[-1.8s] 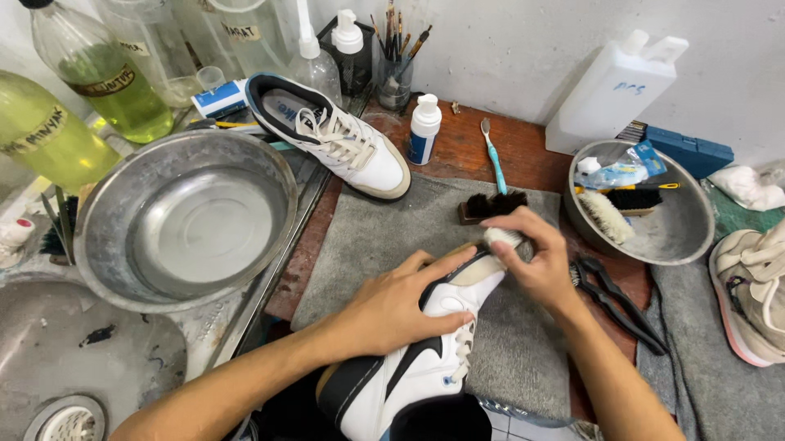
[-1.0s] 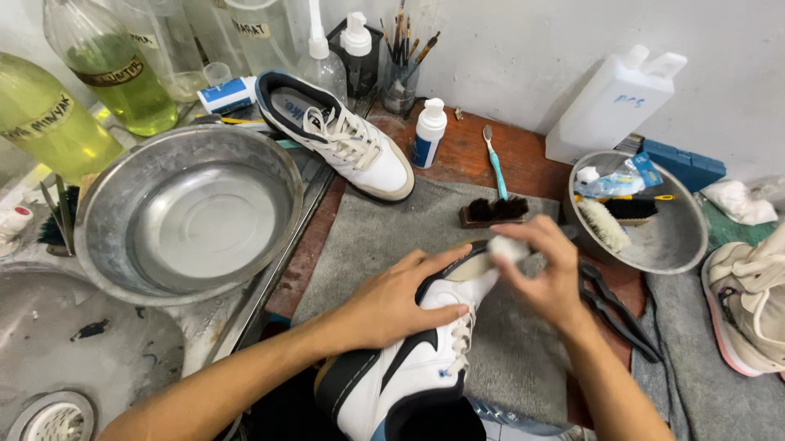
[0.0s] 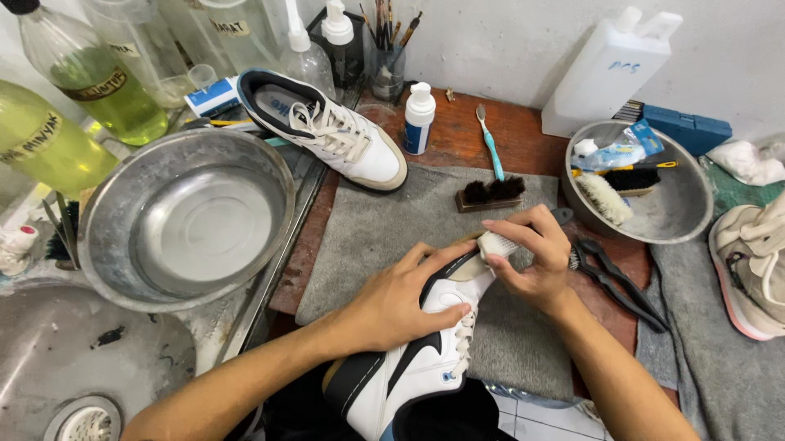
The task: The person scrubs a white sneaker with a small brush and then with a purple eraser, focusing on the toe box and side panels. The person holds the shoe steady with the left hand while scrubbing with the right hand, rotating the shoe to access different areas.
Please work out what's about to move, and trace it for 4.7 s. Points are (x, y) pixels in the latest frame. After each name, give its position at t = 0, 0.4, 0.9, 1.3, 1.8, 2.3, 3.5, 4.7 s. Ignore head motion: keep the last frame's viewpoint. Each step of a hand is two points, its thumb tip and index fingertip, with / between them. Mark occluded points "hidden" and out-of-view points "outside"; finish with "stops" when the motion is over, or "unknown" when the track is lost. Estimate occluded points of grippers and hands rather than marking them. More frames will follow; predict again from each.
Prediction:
small brush with white head and dark handle: (518, 245) (511, 262) (520, 234) (519, 226) (512, 231) (513, 234) (511, 227) (517, 239)
left hand: (466, 315)/(472, 244) (458, 320)/(464, 256) (457, 301)/(460, 236) (455, 300)/(456, 234) (453, 294)/(452, 232) (461, 308)/(460, 242) (459, 304)/(460, 240) (465, 319)/(469, 253)
right hand: (484, 254)/(484, 222) (484, 274)/(482, 238) (492, 241)/(488, 212) (491, 232)/(486, 209) (478, 240)/(477, 215) (496, 251)/(491, 238) (507, 227)/(495, 236) (496, 238)/(487, 242)

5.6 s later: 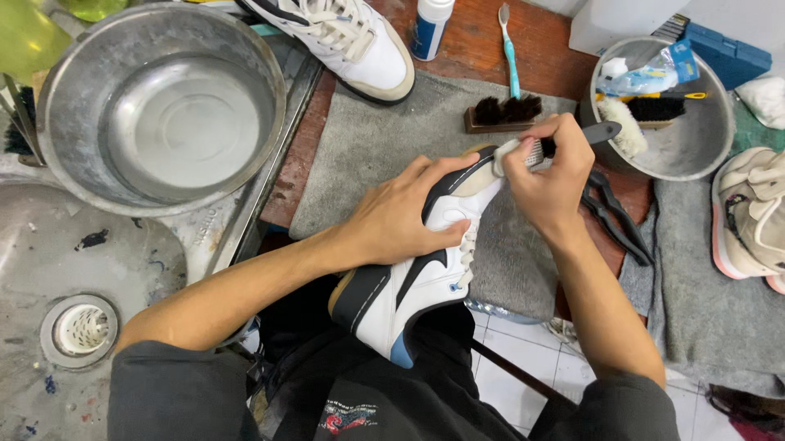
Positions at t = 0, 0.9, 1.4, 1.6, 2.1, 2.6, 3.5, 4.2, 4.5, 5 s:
white sneaker with black swoosh: (412, 260) (411, 264) (406, 260) (407, 253) (397, 222) (394, 211) (398, 218) stops
small brush with white head and dark handle: (552, 145) (553, 154) (539, 154) (535, 143) (534, 139) (522, 144) (516, 141) (511, 139) (503, 139) (504, 134)
left hand: (465, 231)/(473, 161) (466, 232)/(474, 159) (457, 227)/(466, 157) (457, 218)/(466, 153) (432, 194)/(453, 141) (420, 153)/(433, 141) (409, 253)/(429, 238) stops
right hand: (530, 137)/(530, 141) (510, 145)/(509, 163) (509, 141)/(511, 153) (520, 130)/(523, 135) (529, 123)/(531, 129) (510, 130)/(508, 131) (500, 121)/(493, 143) (496, 119)/(490, 133) (496, 117)/(481, 137) (490, 117)/(484, 139)

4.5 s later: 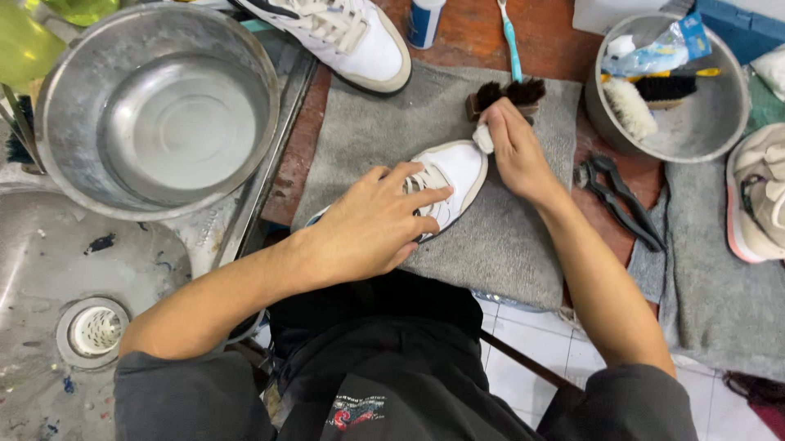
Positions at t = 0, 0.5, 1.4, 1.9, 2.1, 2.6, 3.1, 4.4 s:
small brush with white head and dark handle: (503, 129) (504, 124) (516, 118) (511, 132) (528, 130) (520, 127) (511, 132) (517, 127)
left hand: (409, 249)/(428, 232) (410, 249)/(428, 232) (410, 250)/(429, 233) (413, 248)/(431, 232) (408, 246)/(426, 230) (398, 230)/(420, 212) (402, 219)/(418, 206) (400, 224)/(419, 208)
right hand: (495, 106)/(481, 127) (490, 106)/(484, 129) (508, 100)/(497, 125) (501, 113)/(495, 136) (505, 115)/(504, 133) (524, 107)/(501, 128) (506, 117)/(492, 133) (515, 110)/(510, 122)

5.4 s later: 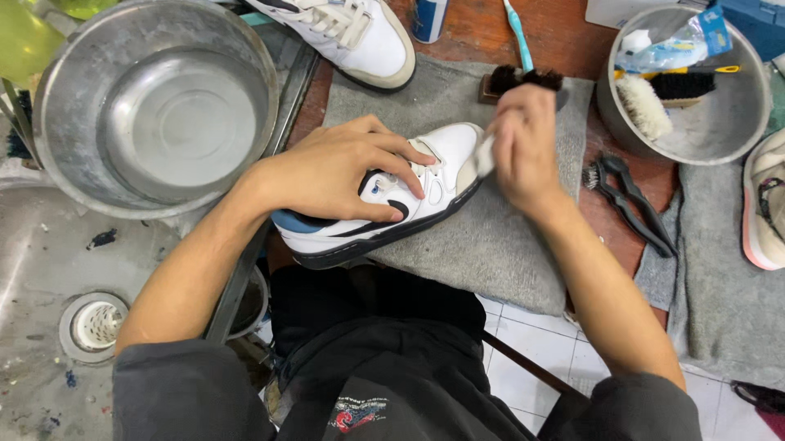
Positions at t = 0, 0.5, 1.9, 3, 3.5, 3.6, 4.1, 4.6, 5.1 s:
white sneaker with black swoosh: (380, 201) (380, 198) (384, 203) (380, 204) (381, 205) (382, 207) (383, 203) (384, 205) (401, 211)
small brush with white head and dark handle: (515, 130) (523, 130) (526, 129) (516, 143) (510, 138) (523, 130) (527, 141) (517, 139) (544, 128)
left hand: (398, 219)/(418, 202) (395, 217)/(414, 198) (400, 218)/(420, 204) (399, 219)/(419, 203) (402, 221)/(422, 205) (403, 223)/(423, 207) (402, 220)/(421, 203) (403, 223)/(423, 206) (417, 246)/(435, 226)
right hand: (507, 123)/(494, 132) (520, 120)/(511, 126) (521, 114)/(519, 124) (499, 141)/(492, 146) (489, 139)/(485, 145) (503, 125)/(495, 132) (512, 137)/(508, 136) (505, 131)/(502, 130) (525, 110)/(528, 132)

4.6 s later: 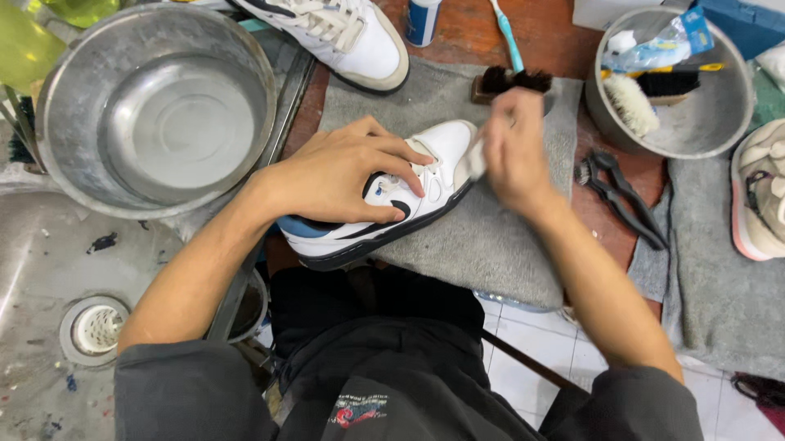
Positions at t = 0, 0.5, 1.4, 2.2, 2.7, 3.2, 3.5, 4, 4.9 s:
white sneaker with black swoosh: (380, 200) (397, 206) (400, 210) (397, 208) (396, 210) (402, 218) (403, 225) (406, 235) (400, 236)
small brush with white head and dark handle: (508, 135) (535, 126) (523, 133) (531, 127) (516, 123) (528, 131) (534, 145) (549, 139) (482, 130)
left hand: (399, 217)/(418, 201) (413, 241)/(430, 221) (432, 261)/(437, 251) (408, 247)/(415, 241) (408, 248)/(416, 243) (425, 259)/(424, 267) (430, 268)/(425, 279) (440, 283)/(440, 274) (436, 275)/(431, 278)
right hand: (495, 127)/(493, 127) (515, 108)/(519, 130) (513, 109)/(508, 133) (502, 107)/(508, 126) (504, 98)/(493, 133) (510, 108)/(518, 130) (512, 119)/(529, 140) (534, 105)/(547, 130) (459, 120)/(474, 132)

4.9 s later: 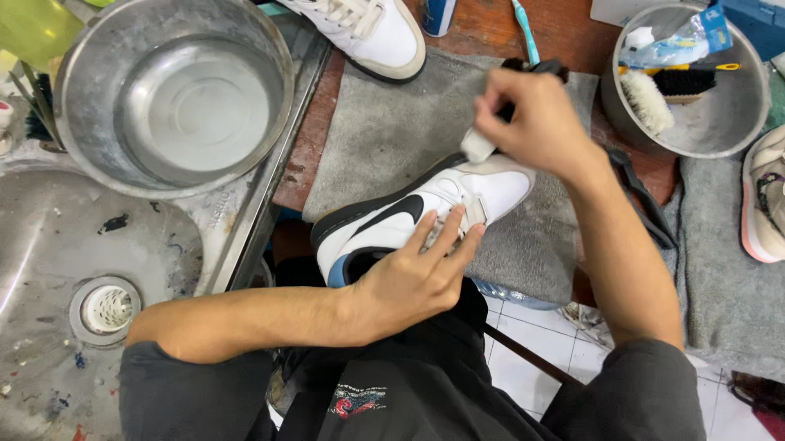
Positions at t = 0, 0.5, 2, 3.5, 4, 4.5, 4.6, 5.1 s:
white sneaker with black swoosh: (415, 220) (413, 215) (430, 217) (437, 191) (448, 184) (451, 175) (450, 176) (435, 193)
small brush with white head and dark handle: (503, 116) (486, 124) (547, 133) stops
wooden brush with dark bristles: (535, 69) (535, 69) (532, 75) (537, 99) (569, 82) stops
left hand: (450, 261)/(443, 264) (454, 261)/(454, 254) (455, 263)/(460, 254) (438, 221)/(440, 220) (447, 218)/(449, 215) (450, 213)/(456, 208) (451, 213)/(456, 209) (573, 149)/(622, 83)
right hand: (478, 106)/(493, 118) (456, 128)/(482, 134) (546, 96)/(548, 64) (529, 117)/(559, 96) unknown

